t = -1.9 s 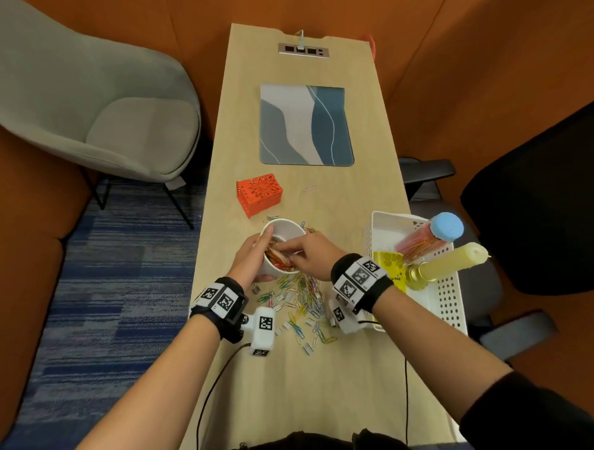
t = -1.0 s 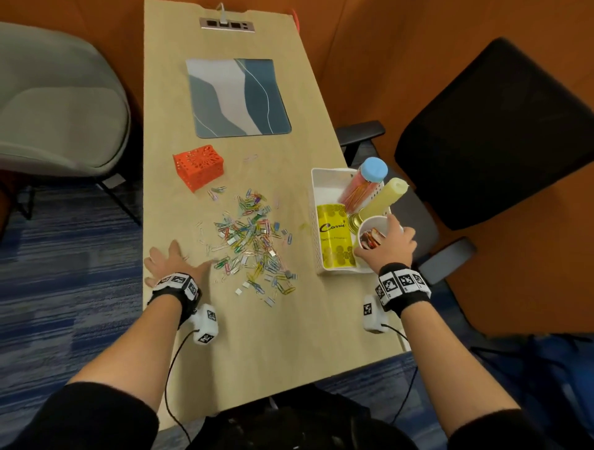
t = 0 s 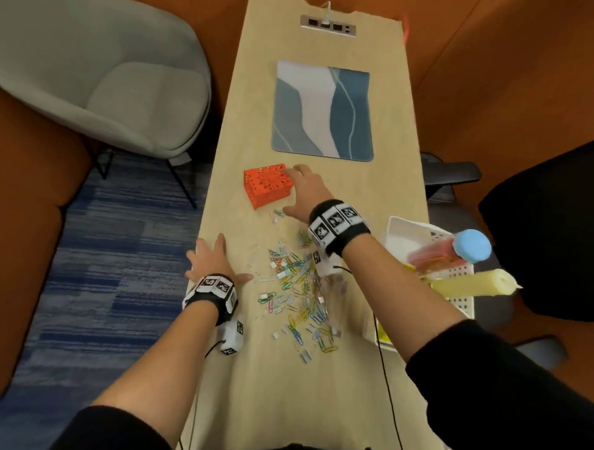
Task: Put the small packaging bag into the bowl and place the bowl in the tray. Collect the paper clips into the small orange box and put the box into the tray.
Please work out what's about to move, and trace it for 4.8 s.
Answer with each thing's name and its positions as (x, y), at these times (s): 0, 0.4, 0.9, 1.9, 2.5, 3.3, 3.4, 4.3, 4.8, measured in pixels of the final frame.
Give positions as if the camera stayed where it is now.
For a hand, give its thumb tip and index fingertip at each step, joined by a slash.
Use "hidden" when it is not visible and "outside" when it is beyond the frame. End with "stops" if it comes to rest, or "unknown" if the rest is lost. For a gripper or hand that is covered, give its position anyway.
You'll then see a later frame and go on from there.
small orange box: (267, 185) (252, 181) (245, 214) (256, 278) (288, 278) (282, 261) (281, 263) (284, 283) (254, 270)
left hand: (253, 279)/(221, 237) (247, 238)/(225, 227) (241, 197)/(245, 199) (248, 270)/(242, 270) (286, 260)/(272, 266) (278, 248)/(269, 252) (276, 251)/(266, 253) (283, 269)/(275, 272) (248, 259)/(239, 263)
right hand: (286, 211)/(285, 172) (257, 185)/(253, 160) (264, 213)/(261, 178) (308, 266)/(306, 262) (302, 256)/(297, 248) (301, 289)/(336, 265) (305, 299)/(336, 272) (285, 282)/(286, 273) (293, 295)/(306, 258)

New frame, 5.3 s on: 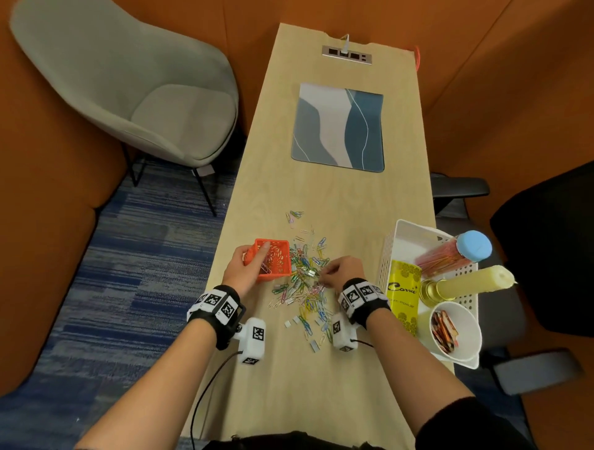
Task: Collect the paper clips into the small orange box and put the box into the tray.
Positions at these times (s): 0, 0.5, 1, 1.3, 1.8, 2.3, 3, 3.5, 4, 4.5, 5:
small orange box: (272, 258) (276, 256) (267, 257) (286, 256) (258, 233) (265, 230) (253, 247) (240, 262) (274, 255) (242, 255) (267, 252)
left hand: (270, 241)/(259, 248) (271, 240)/(263, 245) (265, 241)/(255, 246) (285, 240)/(275, 243) (252, 220)/(246, 225) (259, 215)/(252, 222) (246, 232)/(240, 238) (232, 249)/(226, 257) (271, 236)/(266, 245) (234, 240)/(229, 249) (262, 237)/(254, 244)
right hand: (321, 280)/(321, 279) (307, 263)/(313, 251) (313, 273)/(318, 271) (309, 256)/(314, 250) (300, 223)/(295, 207) (304, 255)/(297, 253) (288, 258)/(290, 241) (294, 266)/(294, 266) (282, 249)/(274, 240) (298, 270)/(291, 267) (304, 252)/(303, 247)

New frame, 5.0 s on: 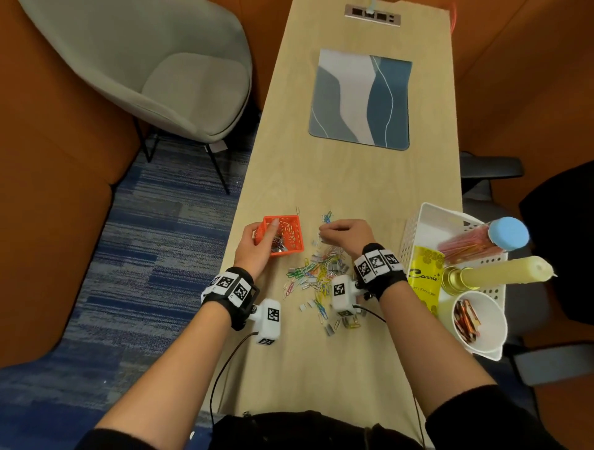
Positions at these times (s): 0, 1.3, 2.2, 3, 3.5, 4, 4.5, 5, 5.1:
small orange box: (283, 235) (235, 243) (236, 238) (245, 245) (266, 264) (286, 262) (267, 268) (301, 269) (304, 266)
left hand: (278, 219)/(270, 226) (223, 232)/(222, 238) (224, 224)/(223, 231) (232, 232)/(230, 237) (258, 248)/(252, 251) (281, 245)/(274, 250) (259, 253)/(253, 257) (298, 251)/(289, 254) (299, 247)/(290, 252)
right hand: (321, 235)/(321, 230) (307, 261)/(300, 261) (279, 205)/(268, 197) (296, 281)/(302, 265) (321, 263)/(323, 264) (331, 247)/(332, 233) (326, 267)/(323, 262) (307, 258)/(311, 250) (316, 247)/(317, 246)

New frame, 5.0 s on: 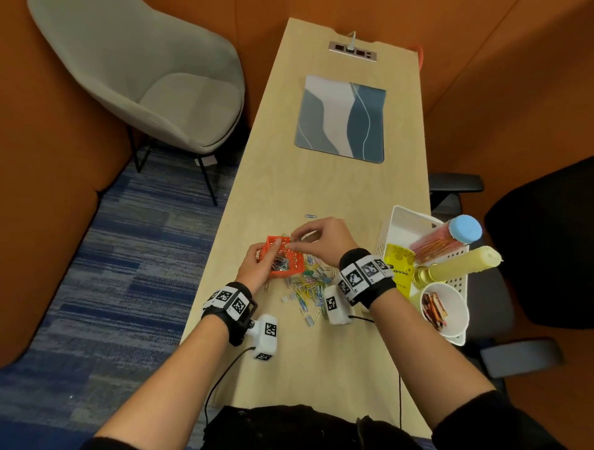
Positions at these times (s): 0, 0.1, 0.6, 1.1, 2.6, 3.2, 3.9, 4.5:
small orange box: (284, 257) (287, 254) (268, 257) (273, 260) (276, 252) (283, 245) (254, 234) (274, 253)
left hand: (282, 237)/(273, 245) (282, 235)/(274, 243) (262, 242)/(255, 249) (270, 241)/(261, 249) (270, 235)/(263, 242) (280, 226)/(273, 235) (246, 221)/(241, 228) (270, 234)/(262, 243)
right hand: (290, 244)/(293, 237) (298, 235)/(299, 234) (306, 277)/(306, 262) (313, 265)/(316, 259) (310, 278)/(311, 274) (288, 243)/(290, 235) (288, 266)/(283, 263) (301, 233)/(302, 230)

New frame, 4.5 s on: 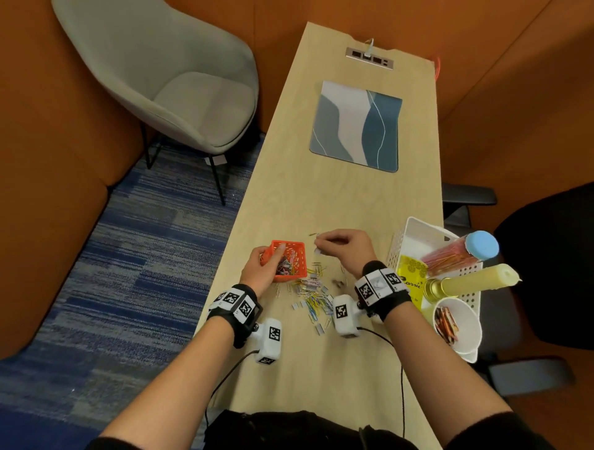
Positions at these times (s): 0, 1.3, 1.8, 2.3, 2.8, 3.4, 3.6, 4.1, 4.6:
small orange box: (288, 260) (286, 283) (296, 278) (287, 290) (294, 295) (243, 296) (248, 296) (279, 282) (263, 265)
left hand: (286, 241)/(275, 250) (283, 266)/(273, 272) (292, 262)/(282, 269) (284, 274)/(271, 279) (290, 274)/(282, 283) (235, 286)/(230, 289) (238, 283)/(233, 289) (271, 264)/(264, 270) (253, 249)/(247, 255)
right hand: (316, 242)/(317, 239) (320, 289)/(319, 284) (321, 303)/(332, 286) (324, 303)/(320, 301) (299, 280)/(300, 279) (300, 300)/(293, 291) (302, 294)/(294, 290) (301, 265)/(300, 258) (316, 281)/(326, 263)

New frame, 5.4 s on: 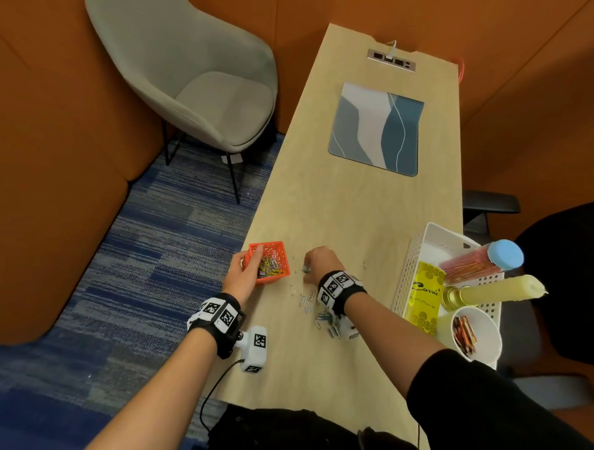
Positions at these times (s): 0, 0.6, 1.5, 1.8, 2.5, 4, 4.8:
small orange box: (269, 262) (304, 259) (275, 263) (288, 267) (283, 273) (280, 279) (291, 287)
colorful paper clips: (323, 314) (323, 314) (323, 314) (323, 314) (323, 314) (323, 314) (338, 334)
left hand: (262, 246)/(254, 253) (302, 238)/(293, 246) (269, 246)/(262, 252) (285, 248)/(278, 253) (280, 253)/(273, 257) (274, 263)/(265, 266) (288, 271)/(278, 275)
right hand: (308, 272)/(308, 270) (306, 250)/(307, 245) (318, 290)/(311, 287) (320, 270)/(319, 263) (298, 265)/(299, 261) (330, 299)/(330, 296) (345, 323)/(350, 307)

